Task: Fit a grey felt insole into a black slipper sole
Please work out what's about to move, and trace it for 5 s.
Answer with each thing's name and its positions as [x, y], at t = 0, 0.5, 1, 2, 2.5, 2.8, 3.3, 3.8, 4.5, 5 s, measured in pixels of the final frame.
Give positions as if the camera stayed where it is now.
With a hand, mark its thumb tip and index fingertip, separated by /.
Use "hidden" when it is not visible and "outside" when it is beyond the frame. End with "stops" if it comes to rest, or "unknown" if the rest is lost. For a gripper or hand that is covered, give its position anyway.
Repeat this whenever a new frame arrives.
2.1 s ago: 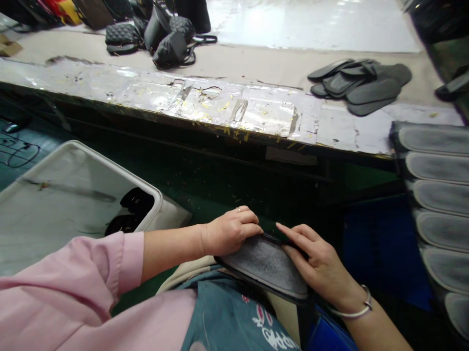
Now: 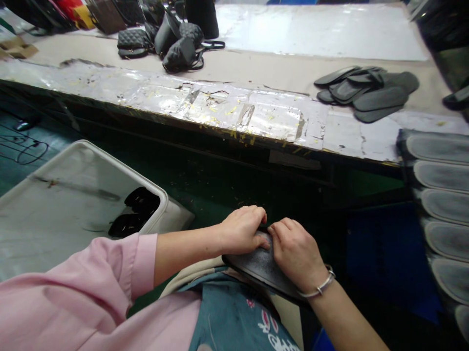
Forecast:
black slipper sole with grey felt insole: [265, 263] [269, 266] [272, 271] [273, 276] [272, 274] [276, 273] [277, 275] [276, 274] [268, 264] [265, 264]
left hand: [268, 244]/[265, 225] [267, 243]/[264, 236] [271, 241]/[263, 245] [265, 248]/[267, 252] [265, 246]/[278, 249] [262, 244]/[277, 248] [263, 246]/[278, 250] [265, 247]/[277, 251] [251, 239]/[262, 212] [246, 240]/[259, 232]
right hand: [273, 231]/[273, 239] [290, 249]/[286, 223] [300, 254]/[284, 243] [301, 262]/[277, 246] [303, 263]/[283, 256] [309, 265]/[293, 247] [310, 269]/[300, 248] [314, 275]/[301, 258] [293, 263]/[278, 246] [291, 261]/[274, 229]

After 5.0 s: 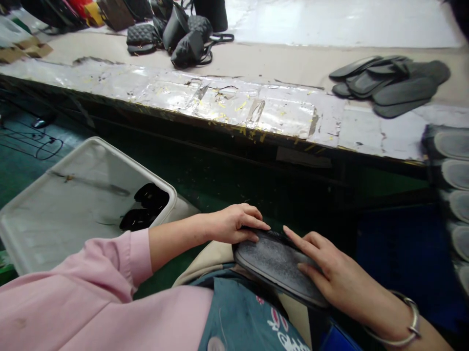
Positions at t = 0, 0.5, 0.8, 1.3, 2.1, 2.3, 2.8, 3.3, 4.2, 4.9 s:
left hand: [258, 239]/[272, 231] [259, 240]/[272, 236] [258, 239]/[266, 239] [258, 238]/[283, 233] [257, 237]/[278, 239] [264, 243]/[281, 241] [296, 265]/[312, 248] [299, 268]/[312, 257] [296, 263]/[315, 245] [258, 288]/[261, 277]
right hand: [305, 262]/[287, 229] [305, 262]/[278, 242] [304, 261]/[282, 229] [308, 263]/[300, 230] [334, 274]/[332, 235] [326, 274]/[317, 247] [325, 276]/[321, 249] [327, 279]/[313, 259] [329, 268]/[337, 255] [294, 301]/[290, 292]

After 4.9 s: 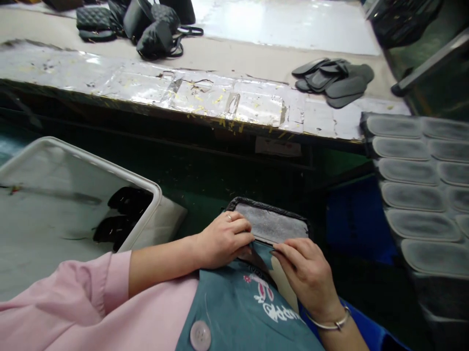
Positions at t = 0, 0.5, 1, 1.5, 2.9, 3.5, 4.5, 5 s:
left hand: [250, 248]/[251, 241] [254, 236]/[247, 241] [254, 236]/[250, 237] [246, 242]/[252, 241] [254, 245]/[259, 247] [253, 245]/[257, 247] [250, 241]/[253, 243] [253, 237]/[246, 237]
right hand: [279, 254]/[275, 248] [275, 246]/[277, 252] [275, 244]/[280, 252] [276, 249]/[276, 249] [277, 256]/[278, 260] [278, 257]/[266, 246] [276, 253]/[274, 251] [273, 246]/[276, 253]

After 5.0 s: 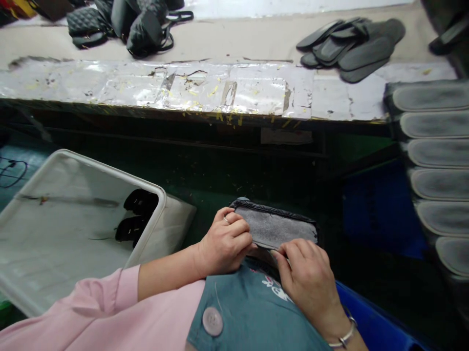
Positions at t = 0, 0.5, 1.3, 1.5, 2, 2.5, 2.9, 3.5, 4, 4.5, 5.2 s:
left hand: [254, 244]/[248, 243] [252, 242]/[247, 242] [266, 252]/[263, 227] [265, 246]/[266, 229] [266, 237]/[261, 238] [271, 247]/[263, 234] [270, 240]/[261, 235] [263, 252]/[286, 254] [261, 259]/[282, 245] [264, 256]/[282, 244] [264, 253]/[282, 236]
right hand: [277, 253]/[281, 260] [276, 246]/[283, 257] [277, 244]/[283, 253] [276, 245]/[283, 253] [298, 259]/[304, 253] [298, 257]/[300, 255] [294, 250]/[302, 260] [293, 248]/[302, 258] [323, 268]/[332, 255] [310, 252]/[314, 257] [299, 249]/[313, 250]

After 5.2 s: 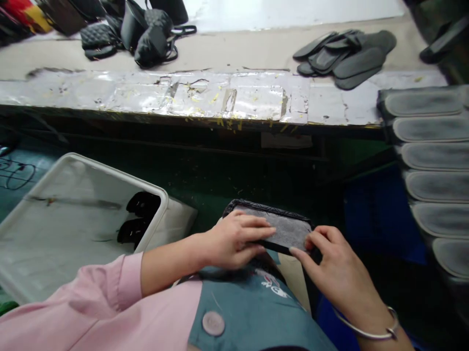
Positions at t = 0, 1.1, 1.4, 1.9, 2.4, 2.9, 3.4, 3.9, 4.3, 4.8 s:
left hand: [259, 250]/[277, 234] [237, 236]/[235, 236] [237, 232]/[236, 233] [225, 218]/[224, 218] [232, 241]/[230, 236] [234, 230]/[231, 232] [227, 238]/[227, 232] [229, 229]/[228, 229] stops
right hand: [295, 248]/[308, 249] [259, 244]/[268, 238] [260, 244]/[267, 238] [256, 237]/[268, 238] [262, 233]/[267, 237] [251, 244]/[267, 232] [250, 236]/[263, 231] [255, 236]/[262, 230] [247, 234]/[262, 230] [259, 233]/[263, 232]

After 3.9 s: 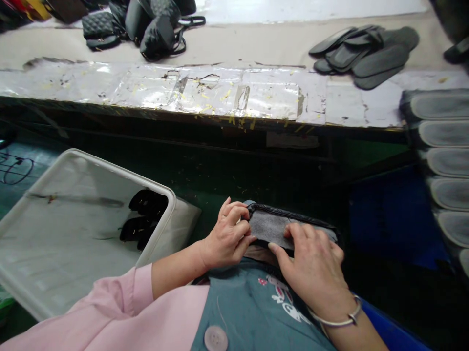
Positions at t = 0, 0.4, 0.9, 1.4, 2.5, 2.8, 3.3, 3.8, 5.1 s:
black slipper sole with grey felt insole: [287, 231] [288, 232] [289, 235] [291, 234] [290, 234] [292, 235] [292, 234] [294, 239] [287, 233]
left hand: [252, 237]/[249, 236] [252, 236]/[251, 238] [252, 233]/[250, 236] [253, 234]/[256, 232] [235, 227]/[234, 207] [248, 224]/[248, 203] [243, 218]/[246, 201] [272, 253]/[280, 248] [256, 203]/[260, 200]
right hand: [277, 243]/[286, 237] [270, 242]/[286, 237] [284, 242]/[288, 240] [302, 250]/[313, 249] [343, 269]/[348, 246] [339, 266]/[335, 244] [349, 269]/[343, 246] [341, 280]/[343, 266] [343, 235]/[337, 219]

